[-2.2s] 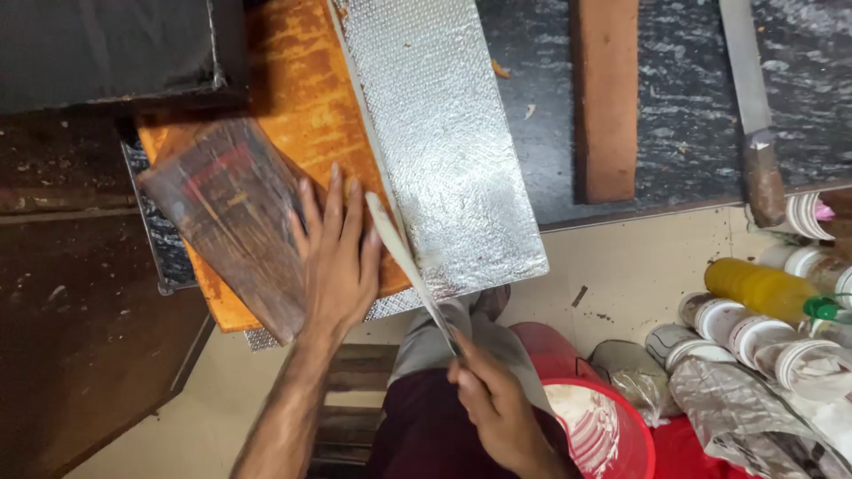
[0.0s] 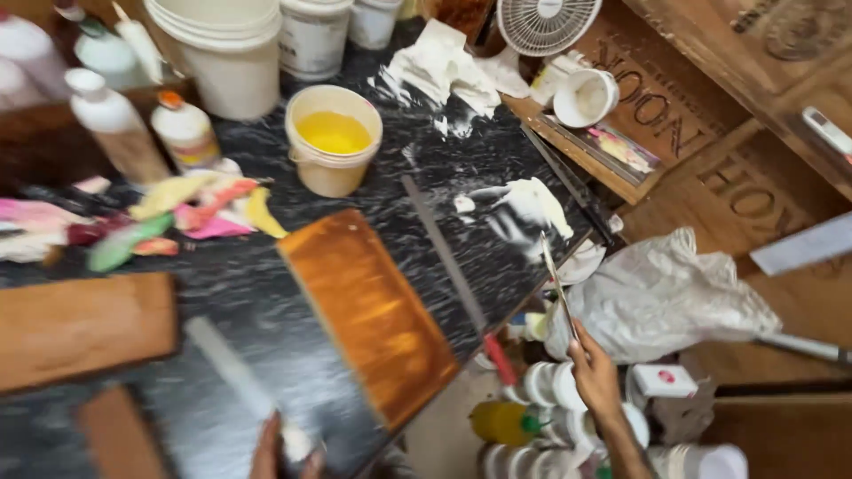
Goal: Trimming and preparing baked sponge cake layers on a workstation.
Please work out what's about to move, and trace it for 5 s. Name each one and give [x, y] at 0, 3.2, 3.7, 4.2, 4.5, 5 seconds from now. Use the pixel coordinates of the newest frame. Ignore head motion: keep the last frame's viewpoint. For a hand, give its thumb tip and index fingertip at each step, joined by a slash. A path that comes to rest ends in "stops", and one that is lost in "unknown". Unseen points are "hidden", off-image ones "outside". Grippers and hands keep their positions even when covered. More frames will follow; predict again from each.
blue-handled palette knife: [559, 293] hidden [311, 171] [335, 219] [349, 247] [310, 205]
narrow golden sponge slab: [369, 317] [318, 246] [316, 243] [329, 267] [337, 277] [345, 281]

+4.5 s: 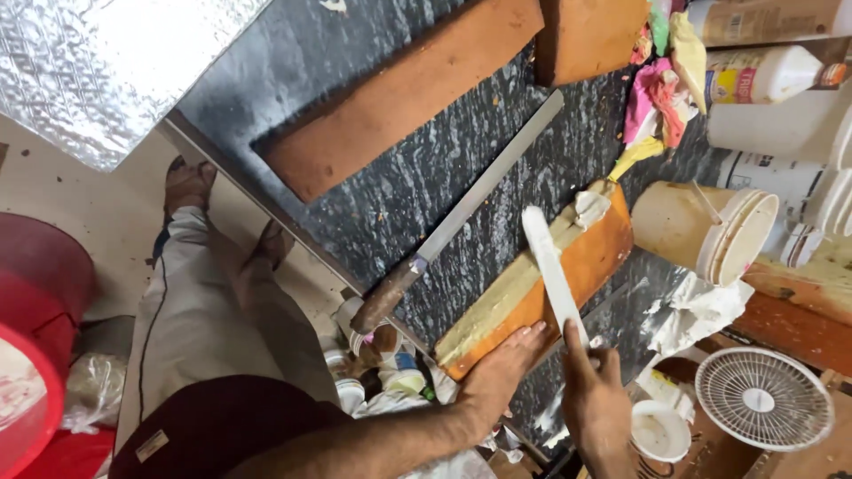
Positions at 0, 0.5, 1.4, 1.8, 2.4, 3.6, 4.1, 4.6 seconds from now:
blue-handled palette knife: [556, 286] [645, 270] [437, 336] [529, 423] [478, 444] hidden hidden hidden
narrow golden sponge slab: [539, 286] [534, 294] [525, 276] [514, 298] [563, 291] [581, 250] stops
left hand: [508, 392]/[544, 337] [506, 376]/[543, 342] [443, 399]/[463, 364] [434, 417]/[487, 395] [484, 405]/[515, 388] unknown
right hand: [577, 368]/[576, 328] [687, 322]/[648, 275] [485, 415]/[481, 366] outside outside/[555, 454] unknown

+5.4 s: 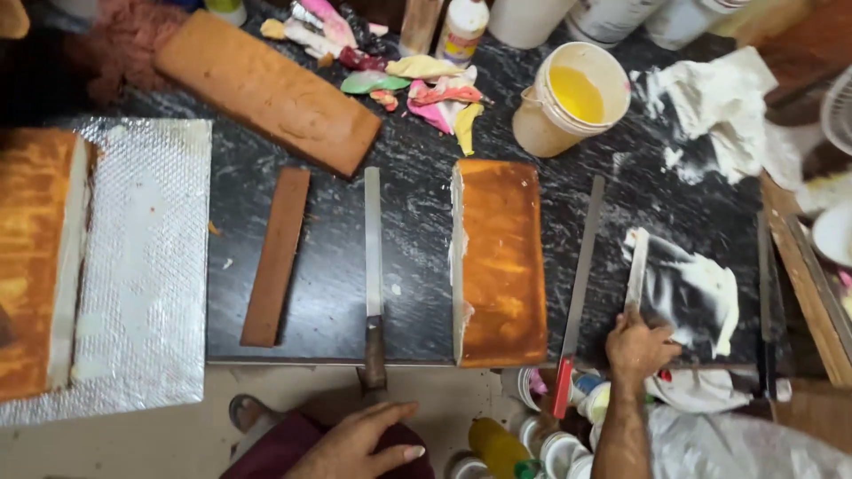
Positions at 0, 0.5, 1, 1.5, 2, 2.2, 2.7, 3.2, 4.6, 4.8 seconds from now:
blue-handled palette knife: [635, 286] [605, 254] [605, 254] [605, 254] [605, 254] hidden hidden hidden hidden hidden
narrow golden sponge slab: [499, 262] [493, 241] [464, 244] [456, 246] [446, 238] [414, 235] [164, 257] [144, 232] [163, 235] [125, 231]
left hand: [411, 451]/[410, 407] [377, 390]/[362, 367] [421, 351]/[422, 346] [449, 321]/[443, 332] [430, 321]/[413, 315] [387, 344]/[365, 328] [168, 376]/[153, 353] [11, 295]/[7, 276] [41, 381]/[55, 285] [106, 316]/[85, 262]
right hand: [615, 312]/[631, 296] [507, 231]/[505, 228] [494, 231]/[486, 218] [488, 189]/[505, 188] [479, 192]/[474, 184] [473, 189]/[459, 175] [224, 173]/[225, 163] [180, 211]/[214, 187] [142, 340]/[138, 289] [154, 317]/[176, 273]

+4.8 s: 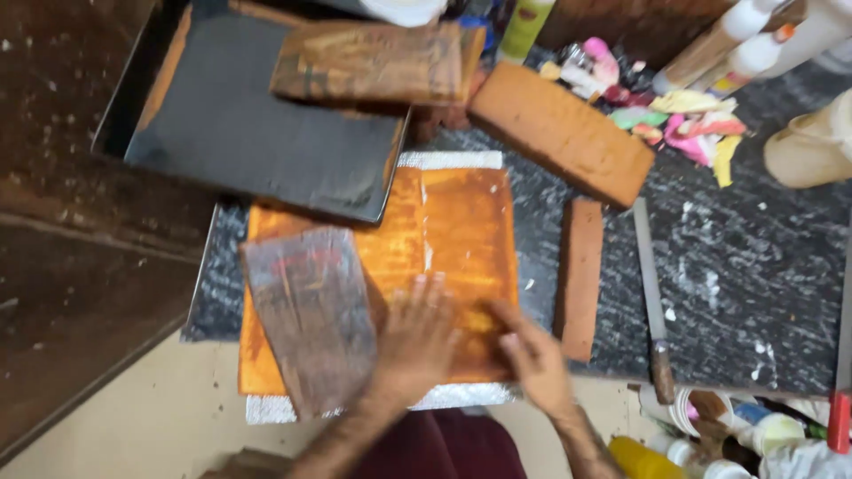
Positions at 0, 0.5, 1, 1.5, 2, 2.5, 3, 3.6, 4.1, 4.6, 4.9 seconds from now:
narrow golden sponge slab: [470, 273] [470, 273] [470, 273] [470, 273] [470, 273] [470, 273] [470, 273] [462, 271] [467, 257] [445, 332] [413, 421]
large golden sponge slab: [373, 259] [373, 259] [373, 259] [373, 259] [373, 259] [373, 259] [373, 259] [314, 272] [317, 256] [309, 294] [307, 316]
silver foil cake board: [453, 395] [453, 395] [453, 395] [453, 395] [453, 395] [453, 395] [453, 395] [375, 382] [377, 370] [315, 432] [262, 475]
brown used baking paper: [313, 317] [313, 317] [313, 317] [313, 317] [317, 292] [311, 303] [207, 17] [245, 100] stops
long brown cake strip: [580, 279] [580, 279] [580, 279] [580, 279] [580, 279] [580, 279] [580, 279] [573, 262] [598, 263] stops
left hand: [460, 341]/[447, 291] [485, 263]/[484, 220] [394, 176]/[376, 170] [411, 201]/[403, 160] [366, 295]/[334, 258] [268, 322]/[275, 299] [202, 176]/[198, 152] [416, 394]/[406, 365] [411, 368]/[414, 343] [364, 430]/[370, 411] outside/[309, 477]
right hand: [502, 348]/[507, 304] [513, 311]/[510, 272] [445, 201]/[483, 156] [425, 206]/[436, 164] [434, 295]/[449, 250] [440, 329]/[447, 302] [532, 415]/[538, 390] [554, 309]/[605, 267] [558, 300]/[531, 261] [722, 291]/[749, 276] [679, 329]/[669, 295]

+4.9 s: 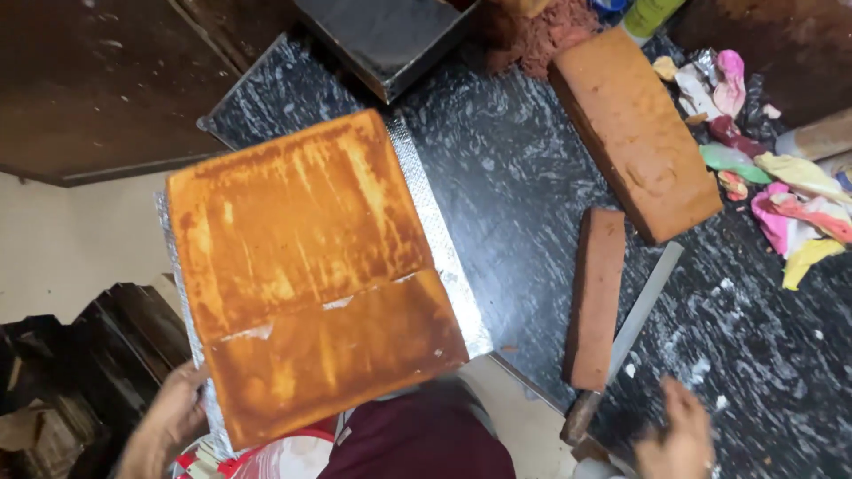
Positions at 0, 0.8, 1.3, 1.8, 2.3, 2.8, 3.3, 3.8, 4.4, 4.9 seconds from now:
narrow golden sponge slab: [335, 357] [359, 281] [348, 271] [364, 279] stops
large golden sponge slab: [300, 220] [397, 158] [394, 152] [434, 169] stops
silver foil cake board: [189, 326] [258, 194] [497, 251] [517, 264] stops
long brown cake strip: [596, 298] [596, 298] [596, 298] [581, 315] [583, 308] [583, 313] [574, 304] [567, 328] stops
wooden-handled long knife: [623, 342] [623, 342] [623, 342] [623, 342] [627, 348] [636, 375] [614, 378] [620, 384] [615, 381] [634, 375]
left hand: [214, 361]/[232, 357] [241, 230]/[253, 220] [220, 226]/[217, 208] [503, 248]/[502, 188] [497, 214]/[502, 161] [587, 352]/[568, 289] [578, 355]/[567, 307] [591, 296]/[596, 266] [600, 292]/[609, 263] [593, 291]/[608, 264]
right hand: [654, 425]/[662, 384] [512, 363]/[515, 345] [488, 323]/[498, 313] [578, 378]/[605, 365] [605, 404]/[628, 387] [540, 413]/[581, 390] [569, 462]/[588, 439] [566, 475]/[582, 461] [559, 469]/[574, 462] [567, 445]/[581, 438]

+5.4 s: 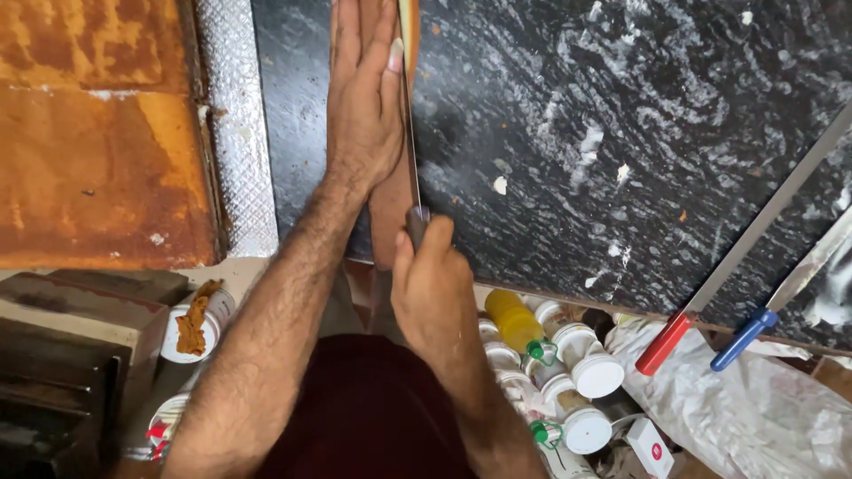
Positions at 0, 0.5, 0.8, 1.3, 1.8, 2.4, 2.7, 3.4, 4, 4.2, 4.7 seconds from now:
blue-handled palette knife: [792, 286] [792, 286] [792, 286] [792, 286] [792, 286] outside outside [609, 235] [459, 217] [467, 297] [667, 236]
long brown cake strip: [389, 140] [401, 155] [402, 171] [371, 103] [372, 114] [351, 85] stops
thin pale yellow cake slice: [410, 37] [410, 37] [410, 37] [410, 37] [410, 37] [447, 139] [427, 164] [454, 135] [447, 132] [455, 131] [432, 139]
wooden-handled long knife: [411, 140] [433, 192] [435, 247] [397, 221] [590, 274] [611, 165] stops
left hand: [391, 56]/outside [409, 145]/[410, 95] [405, 146]/[403, 101] [388, 130]/[380, 70] [388, 146]/[369, 76] [489, 175]/[424, 94] [470, 152]/[421, 64] [450, 288]/[418, 198] [439, 257]/[409, 186] [438, 264]/[418, 197] [431, 257]/[393, 207]
right hand: [403, 247]/[426, 244] [419, 282]/[443, 279] [422, 320]/[447, 315] [392, 309]/[413, 307] [528, 306]/[542, 309] [811, 382]/outside outside [610, 354]/[622, 306] [478, 305]/[486, 261] [479, 379]/[486, 329] [625, 312]/[648, 280]

